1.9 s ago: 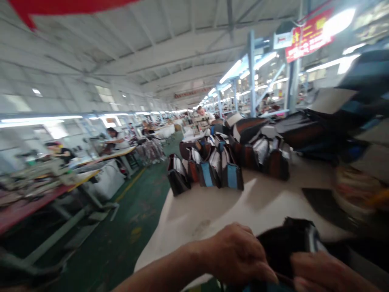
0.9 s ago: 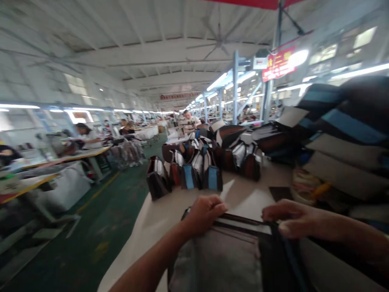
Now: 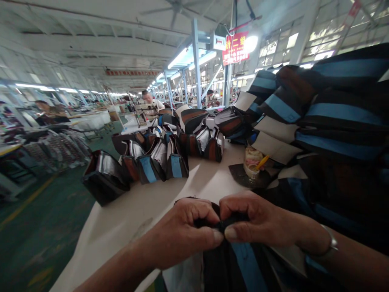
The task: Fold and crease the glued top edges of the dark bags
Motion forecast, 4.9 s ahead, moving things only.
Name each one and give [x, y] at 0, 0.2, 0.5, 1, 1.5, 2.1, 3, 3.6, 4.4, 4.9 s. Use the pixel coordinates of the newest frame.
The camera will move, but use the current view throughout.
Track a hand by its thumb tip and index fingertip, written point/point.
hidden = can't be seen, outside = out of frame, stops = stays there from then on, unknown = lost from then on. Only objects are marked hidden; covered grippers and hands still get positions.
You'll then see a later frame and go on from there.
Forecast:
dark bag with light blue and brown stripes: [222, 255] [221, 255] [217, 255] [213, 258] [220, 262] [216, 253] [207, 257] [211, 255] [212, 255] [214, 259]
left hand: [222, 241]/[218, 242] [224, 240]/[216, 241] [214, 230]/[214, 237] [207, 232]/[212, 243] [216, 239]/[210, 256] [190, 221]/[188, 232] [212, 234]/[208, 238] [206, 234]/[205, 236] [203, 228]/[204, 237] [212, 226]/[203, 241]
right hand: [228, 242]/[231, 234] [226, 235]/[232, 236] [223, 229]/[229, 232] [227, 230]/[222, 236] [230, 210]/[222, 221] [216, 237]/[212, 221] [217, 240]/[215, 223] [217, 228]/[218, 225] [220, 224]/[214, 228] [226, 210]/[215, 218]

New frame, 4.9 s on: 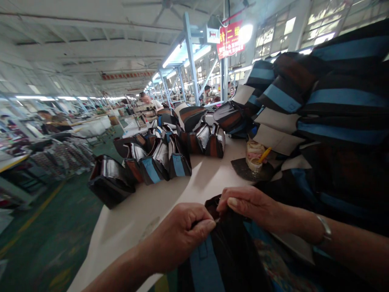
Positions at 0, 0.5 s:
left hand: [215, 221]/[207, 236] [204, 206]/[205, 236]
right hand: [228, 205]/[218, 213] [222, 225]/[239, 231]

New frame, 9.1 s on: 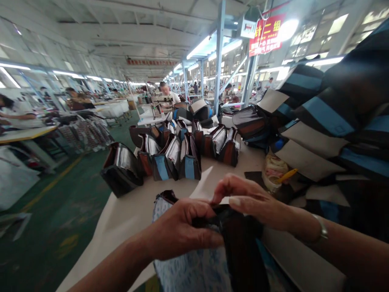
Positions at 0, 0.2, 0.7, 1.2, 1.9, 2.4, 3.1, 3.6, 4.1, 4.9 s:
dark bag with blue floral panel and brown stripe: [213, 253] [215, 250] [225, 246] [225, 245] [229, 253] [248, 252] [196, 267] [207, 264] [206, 259] [205, 249]
left hand: [228, 247]/[213, 242] [234, 243]/[216, 241] [235, 235]/[224, 236] [234, 223]/[225, 234] [241, 231]/[219, 242] [237, 218]/[228, 229] [205, 249]/[194, 240] [211, 253]/[200, 254] [204, 236]/[194, 243] [201, 224]/[199, 236]
right hand: [234, 207]/[223, 200] [238, 242]/[223, 216] [244, 246]/[235, 220] [235, 225]/[234, 222] [252, 232]/[244, 236] [245, 223]/[250, 221] [210, 256]/[210, 227] [217, 257]/[213, 229] [215, 241]/[212, 225] [215, 221]/[212, 217]

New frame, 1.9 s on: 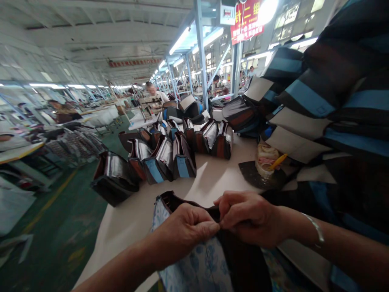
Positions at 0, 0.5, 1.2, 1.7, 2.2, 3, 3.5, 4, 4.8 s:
dark bag with blue floral panel and brown stripe: [211, 251] [228, 248] [175, 272] [185, 268] [186, 262] [188, 251] [188, 249] [194, 255] [205, 245]
left hand: [223, 227]/[203, 241] [217, 216]/[210, 228] [180, 255]/[175, 245] [189, 257]/[178, 259] [185, 239]/[174, 248] [184, 226]/[184, 238] [188, 218]/[185, 237] [192, 237]/[183, 252] [196, 232]/[178, 250]
right hand: [233, 228]/[226, 232] [226, 220]/[231, 216] [190, 259]/[193, 228] [194, 260]/[194, 230] [194, 243]/[194, 226] [197, 222]/[196, 218] [203, 222]/[198, 226] [205, 209]/[193, 214] [201, 244]/[214, 241]

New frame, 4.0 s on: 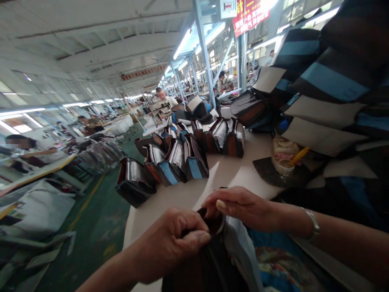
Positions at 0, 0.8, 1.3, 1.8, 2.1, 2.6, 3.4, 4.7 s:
dark bag with blue floral panel and brown stripe: [211, 258] [222, 249] [210, 247] [220, 244] [217, 242] [220, 258] [218, 256] [207, 261]
left hand: [209, 239]/[200, 254] [212, 235]/[195, 252] [187, 210]/[176, 222] [219, 202]/[215, 216] [204, 197]/[204, 217] [239, 257]/[228, 249] [230, 241]/[225, 249] [188, 273]/[193, 262]
right hand: [220, 211]/[207, 216] [218, 247]/[231, 244] [241, 212]/[246, 215] [221, 215]/[232, 221] [245, 226]/[240, 218] [241, 242]/[242, 235] [240, 234]/[239, 236] [228, 272]/[224, 240]

